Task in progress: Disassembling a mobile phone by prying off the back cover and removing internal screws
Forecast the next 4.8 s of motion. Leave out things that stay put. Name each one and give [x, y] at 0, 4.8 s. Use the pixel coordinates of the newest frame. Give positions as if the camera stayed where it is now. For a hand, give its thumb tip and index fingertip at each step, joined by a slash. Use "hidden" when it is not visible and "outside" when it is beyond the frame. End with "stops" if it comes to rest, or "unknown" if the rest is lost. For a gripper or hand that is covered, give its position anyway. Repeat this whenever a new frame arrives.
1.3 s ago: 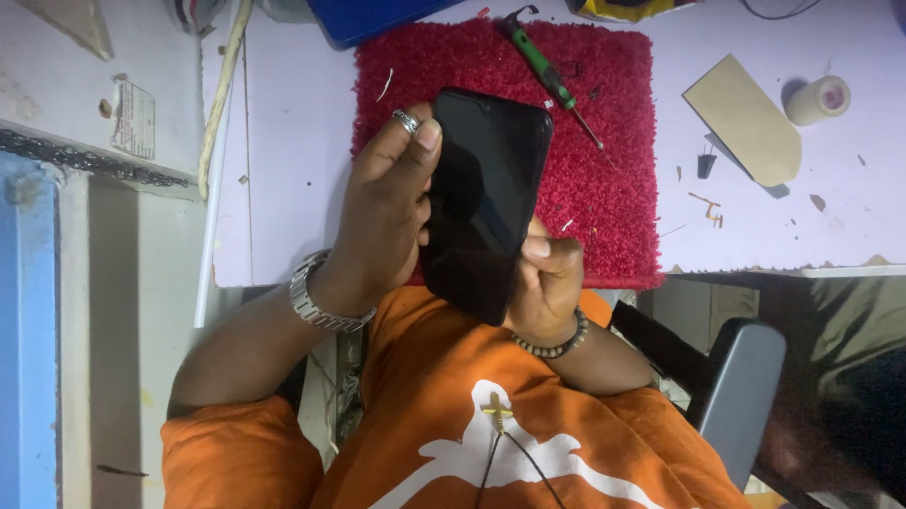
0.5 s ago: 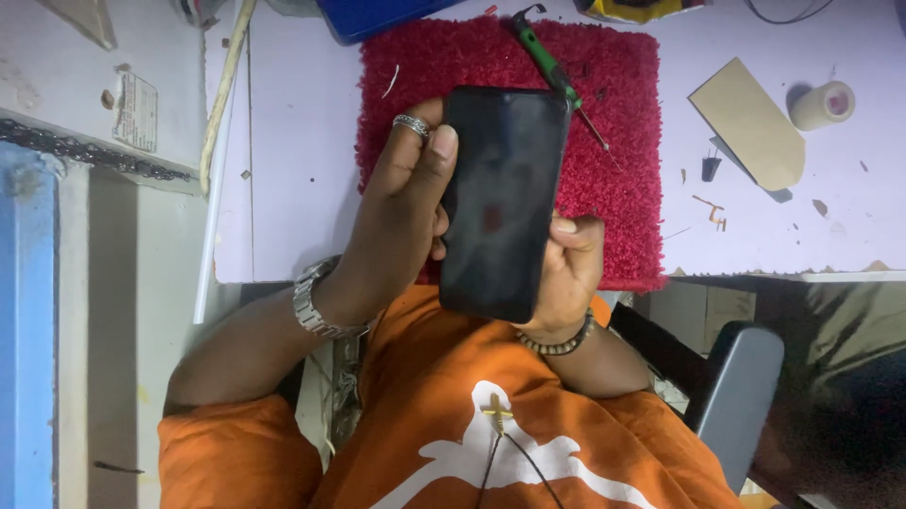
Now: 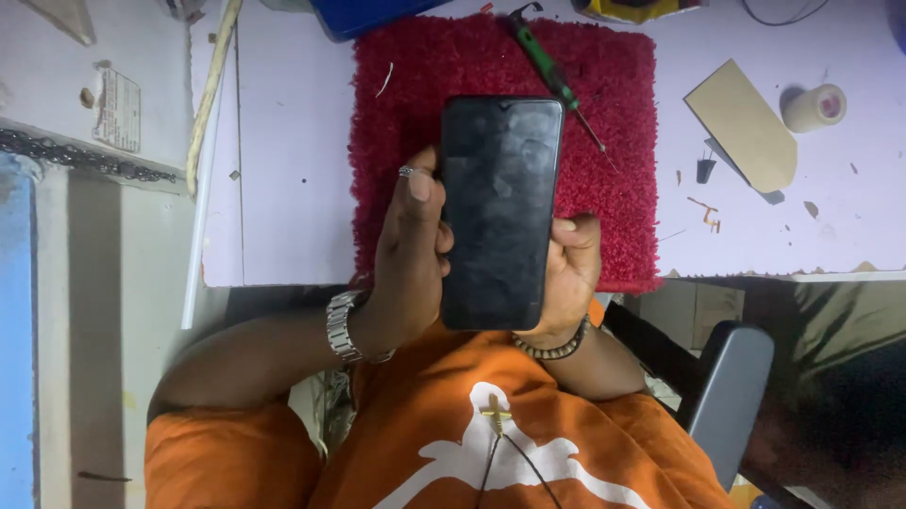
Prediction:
right hand: [562, 216]/[481, 189] [573, 227]/[538, 218]

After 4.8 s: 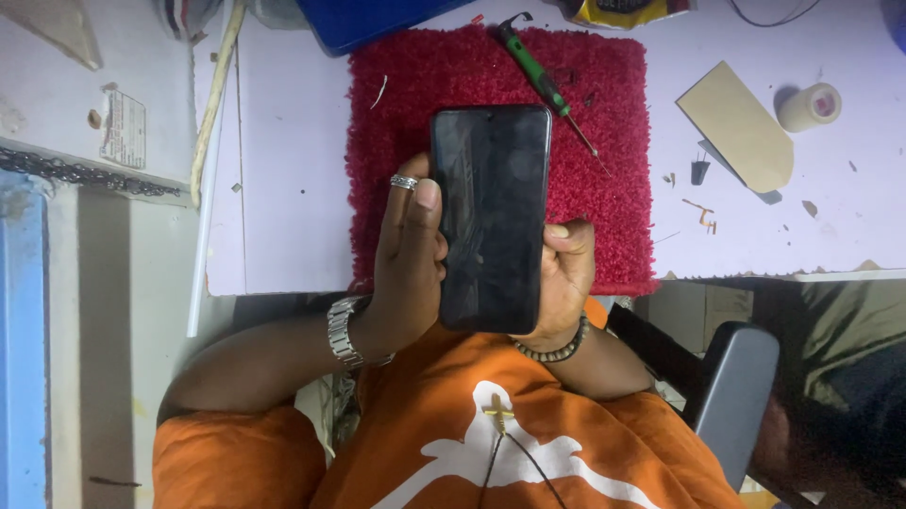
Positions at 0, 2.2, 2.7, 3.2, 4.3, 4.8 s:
left hand: [427, 186]/[430, 147] [413, 187]/[425, 150] [403, 185]/[422, 150] [410, 192]/[422, 154] [418, 192]/[425, 151] [427, 194]/[431, 155]
right hand: [562, 234]/[526, 226] [563, 240]/[526, 229] [559, 242]/[519, 226] [560, 245]/[515, 221] stops

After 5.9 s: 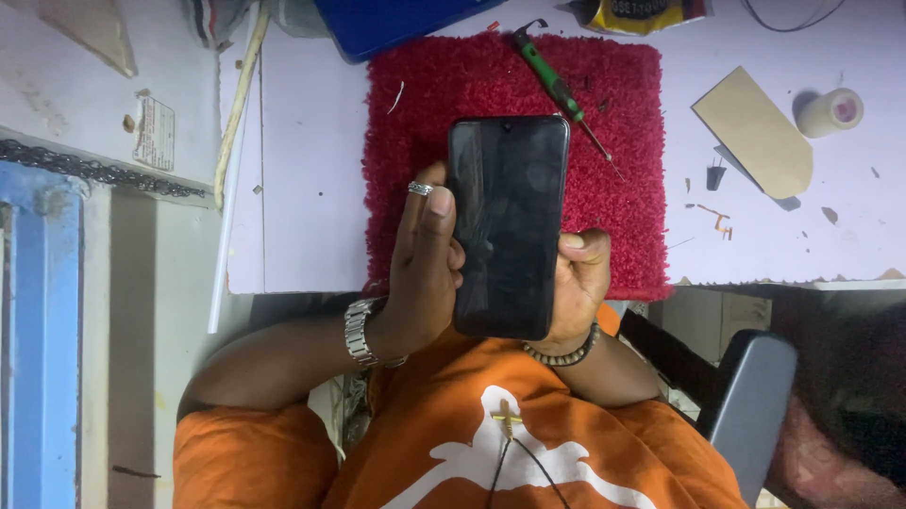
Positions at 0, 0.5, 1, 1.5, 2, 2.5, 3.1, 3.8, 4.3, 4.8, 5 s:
black smartphone: [507, 226] [506, 227] [504, 225] [503, 225] [506, 228] [519, 176] [417, 144] [420, 145] [423, 146] [457, 123] [476, 124]
left hand: [439, 196]/[441, 159] [439, 195]/[442, 161] [436, 194]/[436, 157] [440, 194]/[437, 157] [433, 194]/[437, 156] [511, 237]/[479, 143] [433, 156]/[423, 145] [446, 172]/[419, 159] [455, 180]/[421, 147] [492, 243]/[413, 83] [500, 255]/[410, 86]
right hand: [562, 245]/[512, 213] [566, 246]/[524, 216] [569, 248]/[525, 218] [567, 246]/[521, 216] [566, 247]/[532, 220] [543, 218]/[499, 147] [482, 282]/[470, 225] [488, 273]/[484, 223] [494, 278]/[489, 229] [512, 270]/[509, 209] [517, 268]/[513, 207]

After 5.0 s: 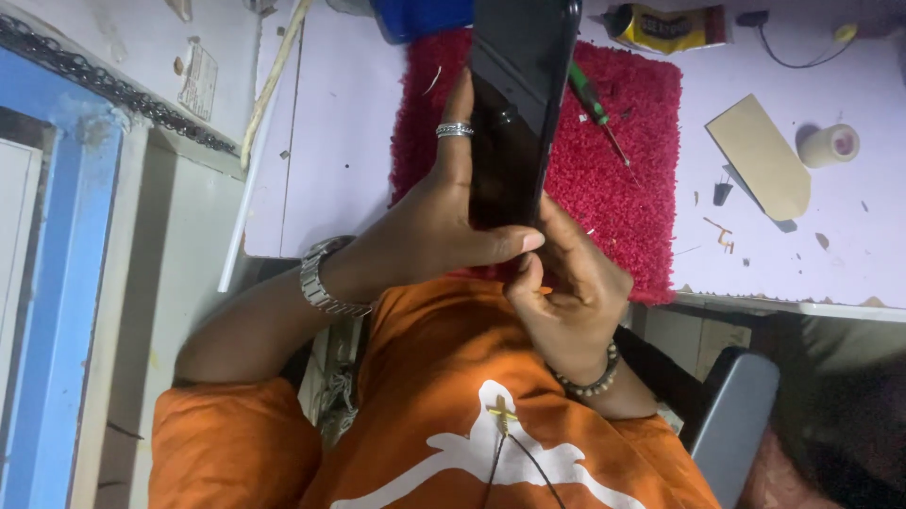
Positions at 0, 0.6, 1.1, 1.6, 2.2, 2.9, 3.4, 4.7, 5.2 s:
black smartphone: [518, 113] [523, 117] [543, 139] [552, 148] [562, 157] [568, 169] [580, 181] [529, 198] [543, 194]
left hand: [530, 238]/[460, 71] [520, 252]/[474, 81] [521, 264]/[486, 92] [543, 273]/[493, 105] [533, 278]/[512, 105] [535, 286]/[514, 118] [547, 292]/[531, 125] [454, 227]/[534, 136] [470, 191]/[554, 126]
right hand: [538, 257]/[543, 197] [535, 251]/[548, 210] [549, 233]/[551, 193] [564, 233]/[567, 207] [592, 206]/[618, 146] [611, 204]/[631, 161] [646, 198]/[667, 124] [637, 246]/[633, 190] [640, 230]/[636, 171]

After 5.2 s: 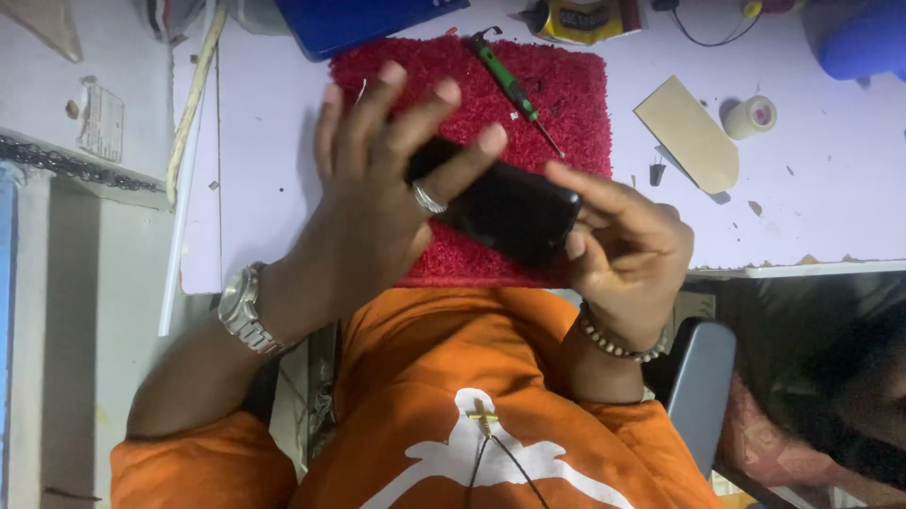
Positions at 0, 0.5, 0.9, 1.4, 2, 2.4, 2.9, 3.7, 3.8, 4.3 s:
black smartphone: [478, 198] [402, 159] [388, 162] [383, 153] [386, 163] [481, 139] [502, 114] [502, 112] [500, 118] [520, 148]
left hand: [413, 200]/[478, 131] [412, 136]/[340, 53] [415, 141]/[314, 47] [428, 148]/[309, 56] [414, 156]/[337, 60] [470, 209]/[366, 63] [506, 241]/[432, 104] [496, 239]/[435, 99] [494, 246]/[439, 101] [500, 252]/[479, 126]
right hand: [570, 226]/[564, 168] [477, 265]/[479, 230] [474, 270]/[481, 238] [458, 261]/[465, 213] [450, 229]/[439, 210] [509, 203]/[504, 162] [511, 218]/[517, 176] [523, 185]/[536, 140] [535, 175]/[576, 95] [585, 189]/[601, 115]

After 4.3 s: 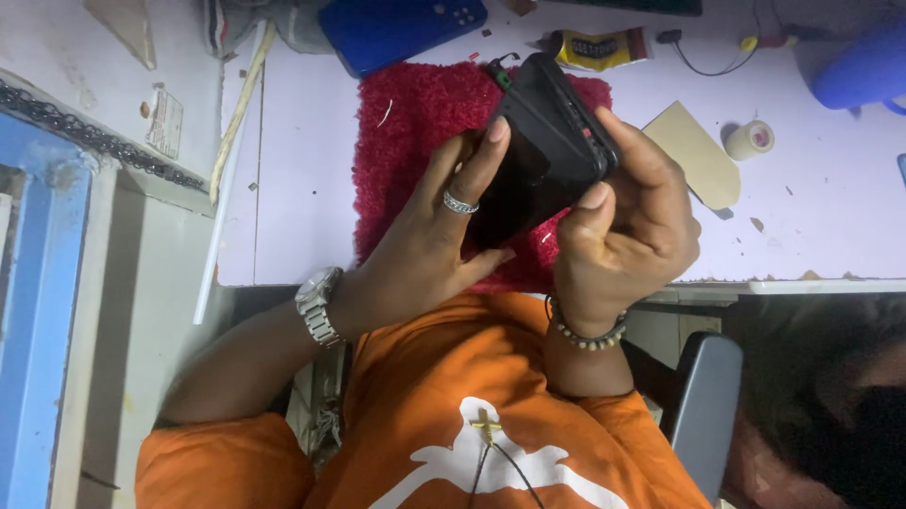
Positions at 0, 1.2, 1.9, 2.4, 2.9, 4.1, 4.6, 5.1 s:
black smartphone: [538, 153] [515, 136] [480, 164] [486, 176] [456, 187] [477, 203] stops
dark phone back cover: [580, 120] [553, 159] [577, 170] stops
left hand: [514, 254]/[500, 133] [489, 241]/[503, 130] [430, 162]/[458, 105] [460, 181]/[450, 173] [465, 185]/[451, 143] [477, 208]/[487, 159] stops
right hand: [600, 181]/[612, 121] [537, 170]/[602, 55] [536, 180]/[619, 108] [516, 225]/[534, 219] [498, 237]/[496, 216] [497, 244]/[516, 247] stops

